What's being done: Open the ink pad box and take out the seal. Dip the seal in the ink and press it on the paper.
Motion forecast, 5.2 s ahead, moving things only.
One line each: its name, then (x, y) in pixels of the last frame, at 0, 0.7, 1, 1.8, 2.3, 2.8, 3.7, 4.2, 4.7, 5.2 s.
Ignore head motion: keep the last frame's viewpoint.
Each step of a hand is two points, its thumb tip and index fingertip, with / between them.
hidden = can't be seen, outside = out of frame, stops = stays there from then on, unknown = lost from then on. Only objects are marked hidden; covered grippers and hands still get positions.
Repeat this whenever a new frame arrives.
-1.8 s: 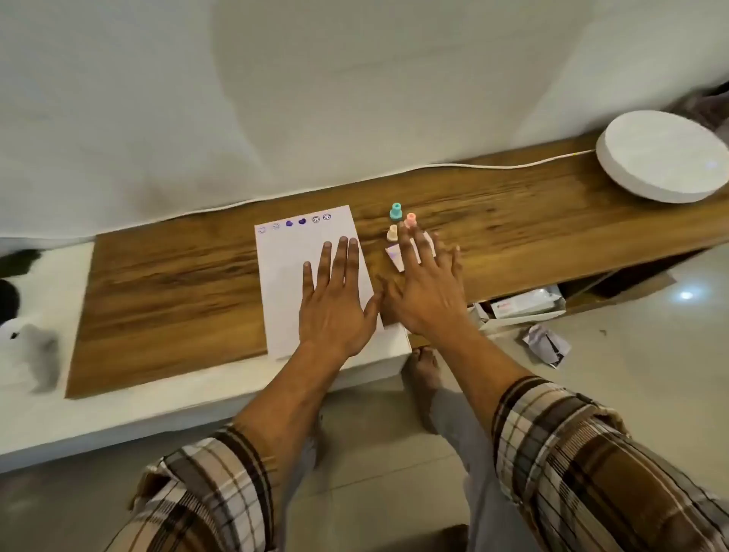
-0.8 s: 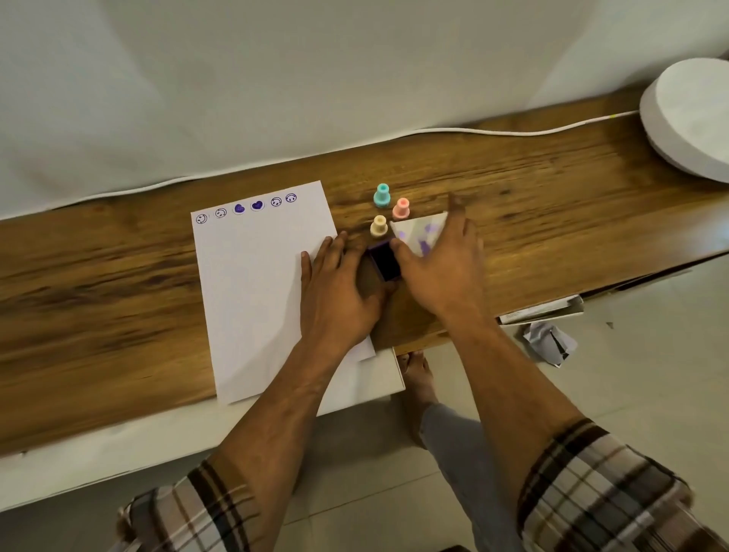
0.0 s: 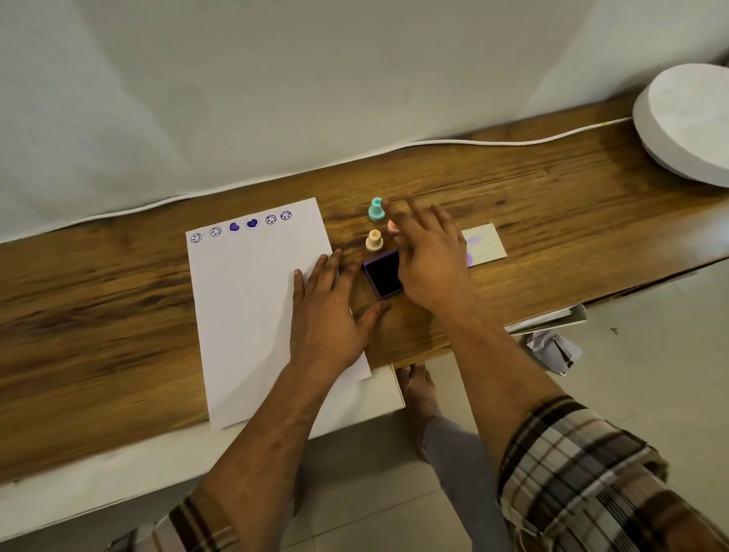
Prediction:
pink stamp: (393, 226) (380, 237) (373, 244) (394, 258) (388, 267) (386, 267) (311, 219) (292, 214) (295, 218) (297, 217)
small pink stamp cap: hidden (367, 241) (360, 249) (350, 260) (351, 261) (354, 266) (305, 278) stops
left hand: (383, 294)/(355, 255) (370, 264)/(356, 233) (365, 260)/(354, 236) (355, 271)/(345, 252) (356, 272)/(346, 252) (357, 279)/(349, 256) (305, 284)/(294, 265) stops
right hand: (401, 243)/(389, 205) (375, 239)/(385, 222) (372, 246)/(375, 233) (392, 258)/(391, 242) (386, 262)/(383, 253) (392, 271)/(390, 258) (311, 223)/(313, 202) (296, 215)/(290, 206) (300, 217)/(294, 207) (300, 219)/(297, 208)

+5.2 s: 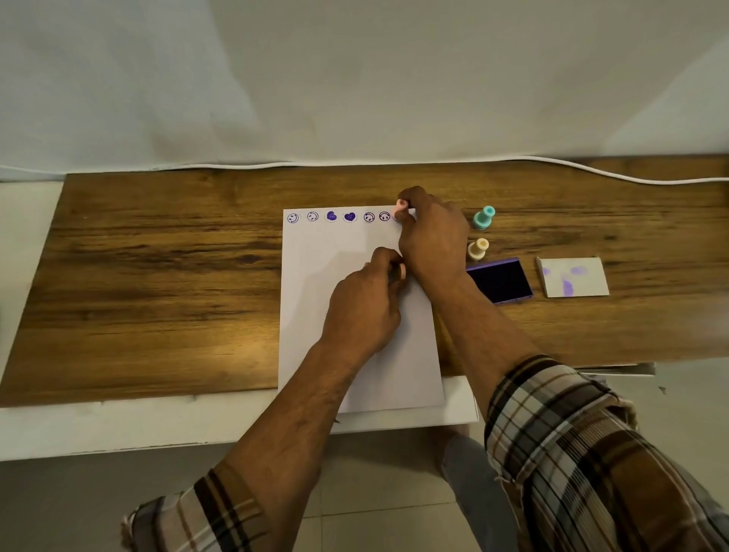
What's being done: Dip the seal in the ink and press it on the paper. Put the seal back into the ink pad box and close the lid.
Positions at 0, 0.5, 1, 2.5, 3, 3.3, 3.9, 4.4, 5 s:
ink-stained white ink pad lid: (573, 277) (573, 277) (573, 277) (573, 277) (573, 277) (573, 277) (567, 275) (495, 278) (494, 278)
pink stamp: (401, 208) (400, 209) (472, 197) (456, 255) (530, 229) (515, 230) stops
small pink stamp cap: (402, 271) (403, 270) (383, 243) (439, 256) hidden hidden hidden hidden hidden
left hand: (401, 276)/(395, 257) (400, 278)/(395, 257) (388, 256)/(377, 235) (442, 263)/(431, 243) (474, 303)/(453, 248) (473, 316)/(459, 255) (471, 315)/(457, 250) (465, 307)/(448, 243) (466, 301)/(447, 239)
right hand: (405, 211)/(405, 200) (405, 210)/(405, 200) (465, 205)/(482, 186) (458, 257)/(464, 243) (532, 233)/(539, 213) (519, 236)/(526, 209) (535, 264)/(611, 236) (464, 278)/(533, 247) (461, 278)/(528, 249)

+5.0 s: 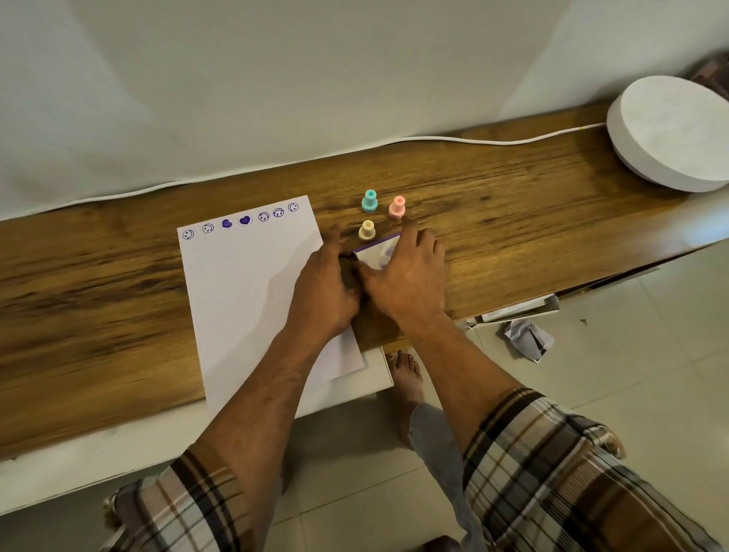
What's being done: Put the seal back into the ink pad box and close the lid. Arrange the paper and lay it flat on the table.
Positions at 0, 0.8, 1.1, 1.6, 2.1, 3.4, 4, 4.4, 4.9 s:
white paper sheet with purple stamp marks: (264, 300) (264, 300) (264, 300) (264, 300) (264, 300) (243, 272) (248, 271) stops
ink-stained white ink pad lid: (386, 254) (384, 254) (385, 253) (380, 254) (369, 258) stops
left hand: (366, 279)/(336, 227) (365, 277)/(336, 216) (365, 278)/(336, 215) (364, 275)/(333, 213) (336, 275)/(298, 218) (185, 280)/(180, 273) (182, 276)/(171, 268) stops
right hand: (354, 260)/(409, 222) (352, 255)/(409, 213) (351, 253)/(412, 213) (351, 257)/(404, 208) (333, 244)/(364, 211) (289, 260)/(316, 228) (307, 240)/(313, 239) stops

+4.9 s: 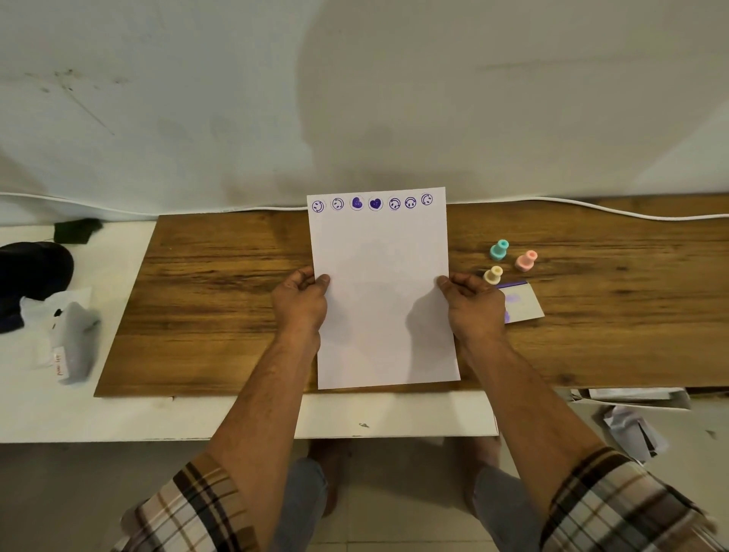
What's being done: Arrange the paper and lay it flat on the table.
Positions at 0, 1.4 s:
white paper sheet with purple stamp marks: (383, 287) (382, 302)
left hand: (328, 279)/(323, 271) (335, 299)/(331, 282)
right hand: (442, 276)/(448, 274) (429, 297)/(432, 290)

